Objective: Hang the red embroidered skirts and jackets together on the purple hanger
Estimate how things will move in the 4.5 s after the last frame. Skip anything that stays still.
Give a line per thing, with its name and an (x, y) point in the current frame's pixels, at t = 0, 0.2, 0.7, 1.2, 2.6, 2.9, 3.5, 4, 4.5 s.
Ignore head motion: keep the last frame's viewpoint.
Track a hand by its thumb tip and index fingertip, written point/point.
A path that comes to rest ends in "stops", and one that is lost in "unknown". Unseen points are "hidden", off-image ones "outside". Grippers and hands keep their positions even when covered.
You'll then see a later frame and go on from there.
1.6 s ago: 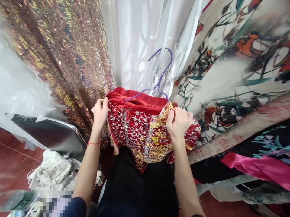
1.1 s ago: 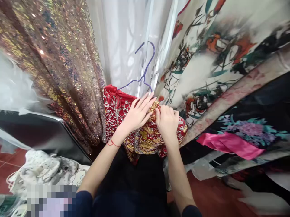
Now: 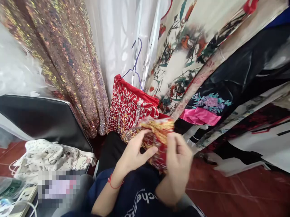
red and gold embroidered jacket: (156, 137) (141, 138) (130, 152) (131, 157) (131, 118) (120, 104) (77, 100) (22, 111) (38, 113)
left hand: (155, 147)/(153, 134) (140, 138)/(134, 125) (113, 145)/(117, 141) (108, 142)/(111, 134) (107, 128)/(116, 111) (97, 105)/(95, 103) (59, 97)/(51, 90) outside (29, 128)/(28, 116)
right hand: (172, 136)/(163, 136) (139, 141)/(131, 130) (145, 134)/(142, 124) (156, 147)/(156, 151) (134, 97)/(136, 95) (120, 90)/(122, 88) (73, 97)/(73, 94) (38, 129)/(30, 134) (67, 149)/(57, 148)

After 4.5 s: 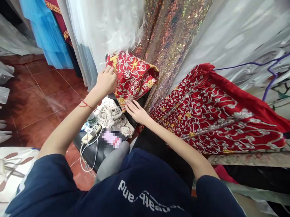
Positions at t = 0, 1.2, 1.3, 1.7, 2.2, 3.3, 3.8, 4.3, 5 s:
red embroidered skirt: (217, 115) (228, 110) (232, 109) (231, 110) (221, 113) (240, 107) (233, 109) (233, 108) (227, 110)
left hand: (124, 85)/(125, 76) (212, 82)/(213, 82) (213, 84)/(214, 83) (213, 82)/(212, 82) (211, 82)/(208, 82) (211, 85)/(211, 83) (202, 93)/(210, 82) (196, 89)/(212, 81) (196, 89)/(213, 81)
right hand: (133, 113)/(126, 109) (194, 109)/(194, 108) (199, 104)/(199, 105) (208, 105)/(202, 108) (239, 134)/(228, 137) (220, 92)/(213, 99) (206, 107)/(202, 113) (231, 117)/(221, 122) outside

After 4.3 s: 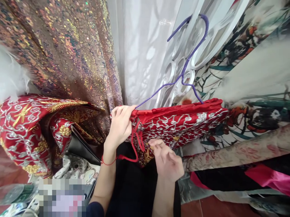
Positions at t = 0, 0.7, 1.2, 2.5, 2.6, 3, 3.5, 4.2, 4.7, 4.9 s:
red embroidered skirt: (170, 128) (168, 129) (172, 130) (167, 127) (168, 128) (164, 129) (161, 131) (165, 155) (162, 179) (142, 199)
left hand: (127, 121)/(137, 108) (125, 122)/(138, 108) (137, 114)/(136, 115) (140, 109)/(135, 115) (139, 109)/(134, 113) (126, 105)/(127, 100) (109, 104)/(111, 109) (151, 151)/(143, 126) (139, 142)/(139, 139) (129, 143)/(133, 136)
right hand: (166, 150)/(161, 158) (256, 191)/(236, 185) (138, 126)/(138, 126) (135, 142)/(138, 148) (138, 144)/(141, 150) (202, 113)/(208, 104) (221, 119)/(217, 116) (211, 158)/(215, 161) outside outside

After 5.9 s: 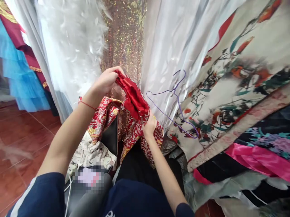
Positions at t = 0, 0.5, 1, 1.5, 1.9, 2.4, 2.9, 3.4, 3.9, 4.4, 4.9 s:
red embroidered skirt: (136, 115) (118, 95) (93, 118) (95, 118) (94, 117) (72, 114) (95, 104) (148, 109) (149, 118) (159, 130) (163, 130)
left hand: (118, 79)/(123, 77) (79, 84)/(90, 85) (54, 142)/(64, 136) (62, 140)/(70, 133) (60, 132)/(61, 136) (15, 133)/(26, 129) (80, 114)/(82, 112) (135, 103)/(136, 104) (144, 106)/(143, 109) (155, 110)/(149, 114) (161, 103)/(159, 108)
right hand: (142, 119)/(146, 110) (139, 84)/(138, 81) (101, 120)/(94, 113) (105, 124)/(97, 119) (102, 122)/(97, 119) (97, 113)/(94, 107) (124, 101)/(123, 101) (166, 107)/(166, 101) (159, 128)/(155, 118) (173, 155)/(175, 154) (187, 143)/(184, 145)

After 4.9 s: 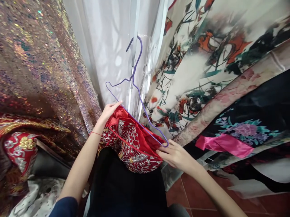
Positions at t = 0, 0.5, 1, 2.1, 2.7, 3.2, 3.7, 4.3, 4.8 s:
red embroidered skirt: (131, 142) (138, 140) (143, 132) (131, 139) (120, 131) (123, 131) (127, 131) (129, 132) (125, 133)
purple wire hanger: (132, 78) (131, 77) (134, 79) (135, 79) (136, 80) (135, 80) (138, 80) stops
left hand: (121, 102)/(121, 108) (110, 112)/(113, 114) (116, 120)/(119, 121) (98, 131)/(99, 133) (70, 91)/(68, 96) (78, 96)/(72, 102) (89, 95)/(80, 105) (100, 110)/(99, 102) (95, 104)/(95, 106)
right hand: (161, 152)/(157, 154) (175, 138)/(167, 137) (175, 110)/(168, 109) (150, 113)/(150, 113) (153, 111)/(155, 113) (154, 110)/(157, 113) (164, 105)/(164, 106) (132, 114)/(138, 104) (116, 104)/(116, 106)

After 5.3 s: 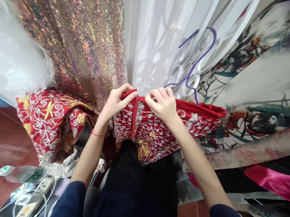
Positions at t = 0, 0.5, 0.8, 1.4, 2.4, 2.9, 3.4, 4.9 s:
red embroidered skirt: (156, 130) (155, 129) (155, 130) (156, 131) (157, 134) (155, 136) (152, 134) (172, 125)
left hand: (137, 94)/(134, 97) (135, 109)/(138, 102) (130, 109)/(136, 101) (137, 109)/(138, 103) (139, 88)/(134, 97) (142, 91)/(131, 99) (140, 96)/(135, 104) (145, 95)/(138, 105)
right hand: (148, 97)/(144, 100) (147, 98)/(144, 99) (147, 98)/(143, 99) (147, 99)/(145, 101) (146, 101)/(146, 99) (130, 111)/(123, 113) (142, 80)/(124, 79) (139, 134)/(139, 136)

